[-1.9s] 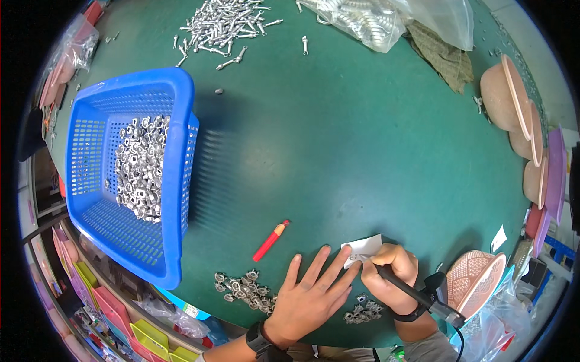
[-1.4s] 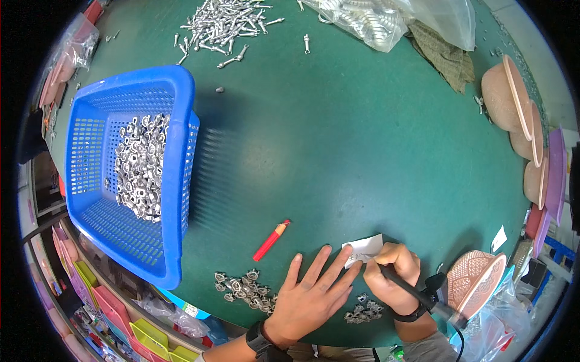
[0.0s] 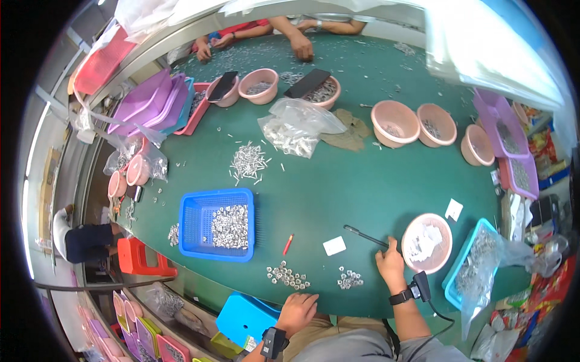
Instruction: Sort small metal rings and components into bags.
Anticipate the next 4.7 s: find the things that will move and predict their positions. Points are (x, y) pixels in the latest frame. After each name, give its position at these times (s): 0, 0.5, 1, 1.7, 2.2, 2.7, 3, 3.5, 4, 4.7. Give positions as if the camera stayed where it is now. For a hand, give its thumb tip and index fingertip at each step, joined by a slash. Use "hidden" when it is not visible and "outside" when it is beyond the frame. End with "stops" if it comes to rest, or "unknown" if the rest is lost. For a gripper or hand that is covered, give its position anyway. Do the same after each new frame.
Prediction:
small pile of metal parts: (350, 279) (347, 280) (344, 271) (353, 256) (348, 262) stops
handful of metal rings: (287, 276) (287, 276) (287, 276) (287, 276) (296, 280) (300, 272) (286, 276) (279, 272) (288, 276) (277, 279)
left hand: (313, 305)/(315, 295) (270, 308)/(271, 301) (250, 306)/(252, 301) (251, 307)/(253, 303) (292, 290)/(289, 265) (299, 279)/(292, 276) (287, 263)/(290, 265) (280, 258)/(284, 262) (289, 265)/(295, 270) (278, 268)/(285, 271)
right hand: (379, 253)/(387, 242) (340, 290)/(357, 265) (344, 268)/(349, 265) (351, 251)/(354, 258) (307, 290)/(307, 270) (312, 280)/(313, 272) (315, 268)/(318, 263) (298, 274)/(299, 262) (302, 270)/(305, 264) (301, 269)/(303, 262)

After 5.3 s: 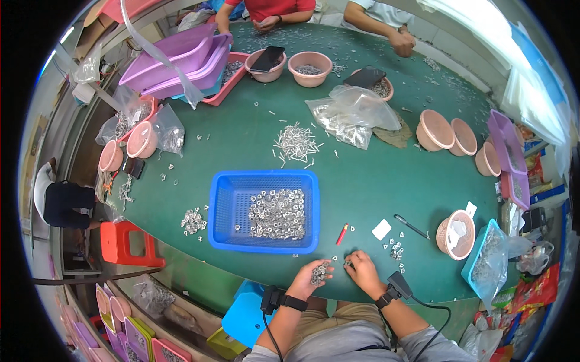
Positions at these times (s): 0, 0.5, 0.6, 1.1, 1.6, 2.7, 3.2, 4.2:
handful of metal rings: (319, 273) (321, 270) (321, 267) (320, 266) (322, 275) (321, 279) (318, 280) (332, 272)
left hand: (321, 260)/(328, 262) (317, 256)/(326, 260) (314, 255)/(324, 258) (312, 255)/(321, 255) (318, 260)/(325, 266) (316, 266)/(324, 269) (313, 268)/(319, 273) (329, 259)/(334, 263)
right hand: (347, 267)/(348, 259) (350, 270)/(355, 259) (348, 271)/(351, 260) (347, 252)/(348, 246) (343, 267)/(344, 258) (336, 262)/(336, 256) (319, 263)/(320, 257) (349, 274)/(349, 272)

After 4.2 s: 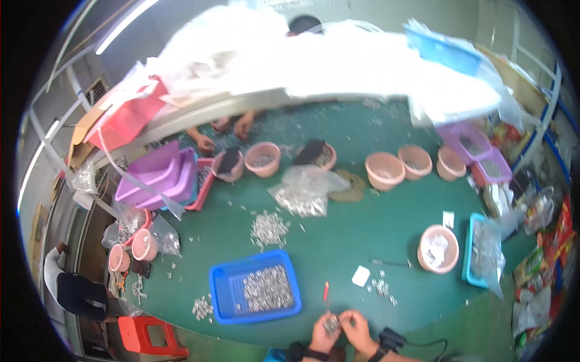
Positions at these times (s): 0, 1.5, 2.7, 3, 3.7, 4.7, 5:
handful of metal rings: (331, 323) (362, 317) (493, 321) (508, 317) (534, 314) (487, 361) (474, 353)
left hand: (325, 313)/(330, 315) (353, 309)/(367, 307) (511, 323)/(514, 321) (516, 317)/(518, 316) (538, 316)/(538, 317) outside outside
right hand: (343, 320)/(342, 319) (378, 298)/(362, 291) (496, 324)/(501, 315) (505, 319)/(508, 313) (527, 318)/(529, 314) outside (467, 360)/(470, 359)

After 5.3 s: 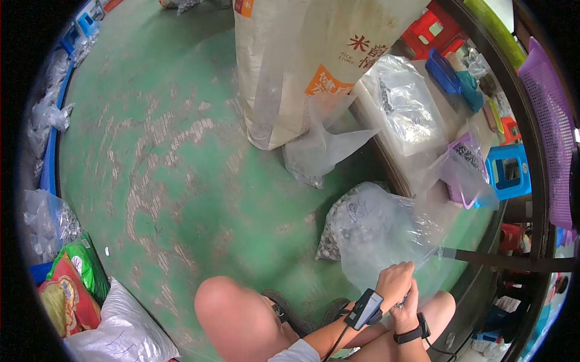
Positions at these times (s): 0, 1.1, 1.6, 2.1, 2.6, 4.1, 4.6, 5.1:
handful of metal rings: (400, 303) (396, 277) (397, 278) (404, 277) (405, 286) (323, 221) (322, 210) (322, 210)
large clear bag of metal parts: (376, 233) (388, 239) (380, 240) (386, 243) (389, 241) (389, 241) (389, 241) (407, 252)
small clear plastic bag: (315, 154) (315, 154) (315, 154) (315, 154) (315, 154) (309, 224) (345, 208) (345, 208)
left hand: (408, 274)/(409, 270) (400, 301)/(402, 288) (346, 259)/(343, 268) (353, 271)/(345, 280) (346, 244)/(340, 245) (286, 237)/(282, 245) (402, 282)/(421, 255) (399, 220)/(383, 236)
right hand: (407, 277)/(402, 280) (405, 262)/(402, 267) (408, 263)/(406, 268) (414, 263)/(411, 266) (417, 270)/(415, 275) (338, 221)/(327, 223) (416, 287)/(433, 279) (431, 296)/(444, 291)

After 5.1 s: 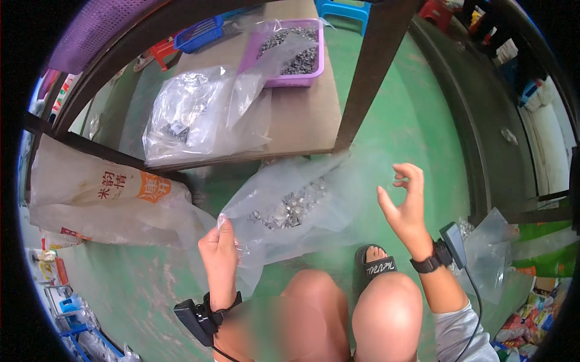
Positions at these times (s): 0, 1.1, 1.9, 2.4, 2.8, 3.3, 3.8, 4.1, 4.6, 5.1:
large clear bag of metal parts: (290, 206) (309, 203) (308, 211) (305, 212) (280, 216) (269, 215) (290, 221) (288, 220) (273, 212) (272, 212)
left hand: (226, 218)/(235, 241) (270, 211)/(274, 241) (257, 219)/(266, 248) (264, 249)/(272, 277) (260, 258)/(264, 281) (255, 255)/(253, 277) (281, 309)/(280, 311) (282, 306)/(281, 309) (225, 234)/(225, 263) (229, 238)/(226, 265)
right hand: (381, 195)/(389, 172) (394, 207)/(388, 209) (387, 219)/(388, 224) (386, 221)/(385, 226) (347, 192)/(340, 199) (325, 206)/(312, 186) (352, 235)/(341, 236) (350, 232)/(340, 233) (308, 171)/(294, 160) (275, 218)/(274, 213)

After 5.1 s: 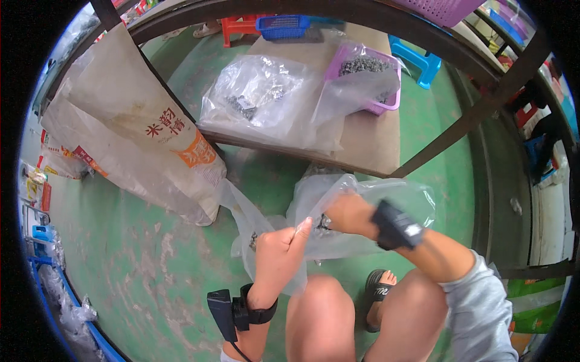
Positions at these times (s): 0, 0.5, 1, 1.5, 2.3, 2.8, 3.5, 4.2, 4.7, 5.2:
large clear bag of metal parts: (333, 213) (333, 212) (334, 213) (333, 216) (334, 213) (336, 214) (324, 220) (333, 221) stops
left hand: (306, 223)/(287, 250) (304, 221)/(287, 247) (305, 218)/(290, 245) (307, 225)/(289, 250) (308, 231)/(290, 259) (300, 221)/(288, 254) (339, 253)/(332, 279) (357, 273)/(355, 274) (357, 283)/(333, 269) (342, 286)/(345, 262)
right hand: (327, 220)/(325, 215) (362, 227)/(359, 226) (363, 230)/(362, 230) (362, 230)/(362, 230) (362, 228)/(361, 228) (361, 229)/(360, 229) (316, 204)/(317, 201) (336, 208)/(331, 208) (350, 264)/(327, 266) (353, 286)/(343, 263)

